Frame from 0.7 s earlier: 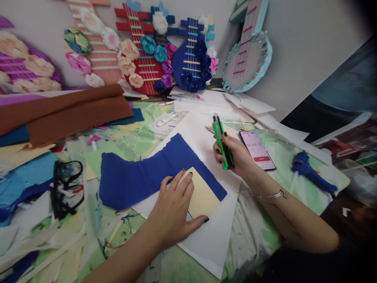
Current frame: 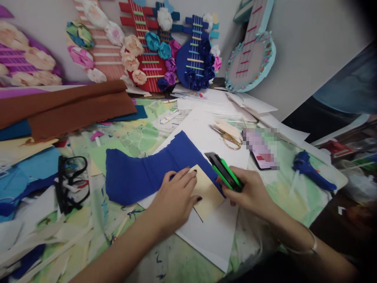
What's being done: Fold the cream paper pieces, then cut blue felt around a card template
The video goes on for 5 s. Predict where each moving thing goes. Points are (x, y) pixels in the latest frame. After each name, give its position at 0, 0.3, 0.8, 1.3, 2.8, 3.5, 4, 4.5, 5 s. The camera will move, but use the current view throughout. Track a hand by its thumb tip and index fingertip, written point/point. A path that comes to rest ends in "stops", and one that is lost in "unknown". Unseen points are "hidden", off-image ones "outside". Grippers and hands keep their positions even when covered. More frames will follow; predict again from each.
green utility knife: (226, 172) (232, 207) (227, 205) (227, 205) (254, 192) (350, 190) (262, 218) (236, 199) (297, 219)
dark blue felt piece: (159, 171) (158, 170) (158, 170) (158, 169) (159, 171) (171, 176) (155, 188) (153, 189) (149, 189)
cream card template: (204, 193) (202, 193) (202, 193) (202, 193) (206, 193) (215, 205) (198, 234) (197, 226) (198, 226)
left hand: (197, 195)/(199, 180) (188, 188)/(198, 182) (190, 192)/(200, 181) (190, 192)/(201, 182) (198, 195)/(202, 182) (207, 205)/(212, 191) (188, 234)/(195, 214) (187, 227)/(192, 210) (191, 227)/(193, 210)
right hand: (223, 186)/(221, 182) (234, 219)/(221, 190) (233, 220)/(216, 191) (234, 221)/(216, 191) (244, 197)/(244, 170) (350, 224)/(308, 172) (243, 216)/(238, 195) (228, 201)/(222, 179) (252, 195)/(248, 175)

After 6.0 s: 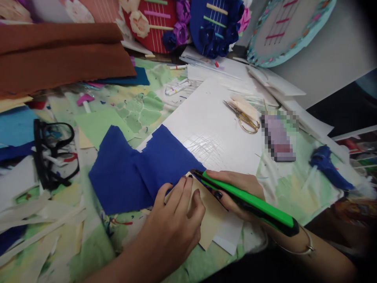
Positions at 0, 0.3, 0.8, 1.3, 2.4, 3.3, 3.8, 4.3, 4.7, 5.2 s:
green utility knife: (244, 200) (242, 203) (242, 205) (242, 206) (244, 210) (247, 212) (250, 216) (250, 217) (253, 219) (256, 221)
left hand: (199, 217)/(200, 196) (200, 219)/(200, 196) (199, 219)/(199, 196) (199, 219)/(200, 196) (199, 218)/(200, 195) (201, 216)/(200, 187) stops
right hand: (220, 192)/(205, 175) (220, 190)/(203, 176) (218, 192)/(203, 179) (218, 193)/(204, 179) (218, 196)/(204, 182) (219, 197)/(204, 182) (221, 198)/(205, 184) (221, 200)/(206, 186) (223, 202)/(209, 187) (225, 201)/(211, 190)

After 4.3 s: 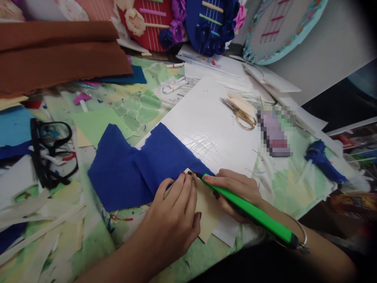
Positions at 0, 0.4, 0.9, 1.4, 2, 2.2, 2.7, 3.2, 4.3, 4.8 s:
green utility knife: (247, 208) (250, 210) (253, 213) (256, 215) (257, 217) (259, 219) (260, 221) (266, 228) (271, 233) (272, 235)
left hand: (199, 211)/(198, 182) (199, 210)/(199, 182) (199, 211)/(199, 182) (199, 211)/(199, 182) (198, 211)/(200, 182) (199, 210)/(201, 182) (199, 211)/(201, 182) (198, 211)/(200, 182) (197, 210)/(206, 186) (198, 209)/(205, 186)
right hand: (220, 194)/(205, 181) (221, 196)/(207, 182) (224, 195)/(209, 185) (226, 200)/(212, 187) (228, 203)/(215, 189) (230, 203)/(216, 189) (232, 205)/(219, 192) (236, 211)/(223, 195) (240, 217)/(227, 201) (241, 220)/(229, 203)

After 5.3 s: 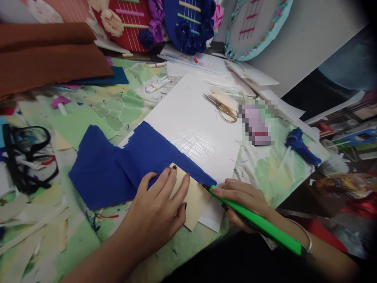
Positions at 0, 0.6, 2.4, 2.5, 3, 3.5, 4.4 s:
green utility knife: (253, 218) (255, 220) (261, 228) (263, 230) (267, 233) (270, 235) (276, 242)
left hand: (183, 200)/(189, 178) (182, 202)/(196, 180) stops
right hand: (227, 206)/(214, 192) (228, 208)/(216, 193) (230, 212)/(218, 199) (230, 213)/(220, 198) (231, 216)/(222, 201) (232, 219)/(222, 203) (242, 224)/(230, 210)

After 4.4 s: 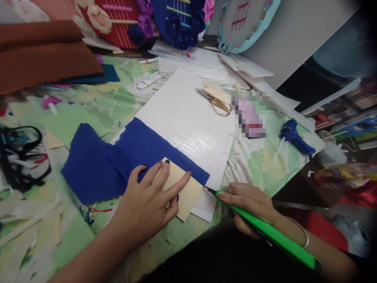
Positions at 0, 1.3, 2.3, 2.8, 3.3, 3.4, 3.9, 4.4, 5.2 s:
green utility knife: (262, 226) (204, 161) (197, 157) (147, 162) (148, 161) (146, 147) (142, 141) (160, 139) (164, 145)
dark blue felt piece: (118, 159) (120, 161) (120, 161) (112, 166) (113, 166) (112, 161) stops
left hand: (175, 193)/(190, 174) (177, 195)/(184, 170) (177, 196)/(181, 170) (196, 198)/(182, 173) (199, 200)/(180, 173) (199, 201)/(179, 172) stops
right hand: (232, 212)/(219, 199) (187, 163)/(183, 152) (181, 157)/(176, 147) (132, 163)/(107, 163) (136, 172)/(114, 167) (125, 161)/(106, 146) (121, 155)/(111, 140) (158, 156)/(140, 145) (157, 162)/(149, 156)

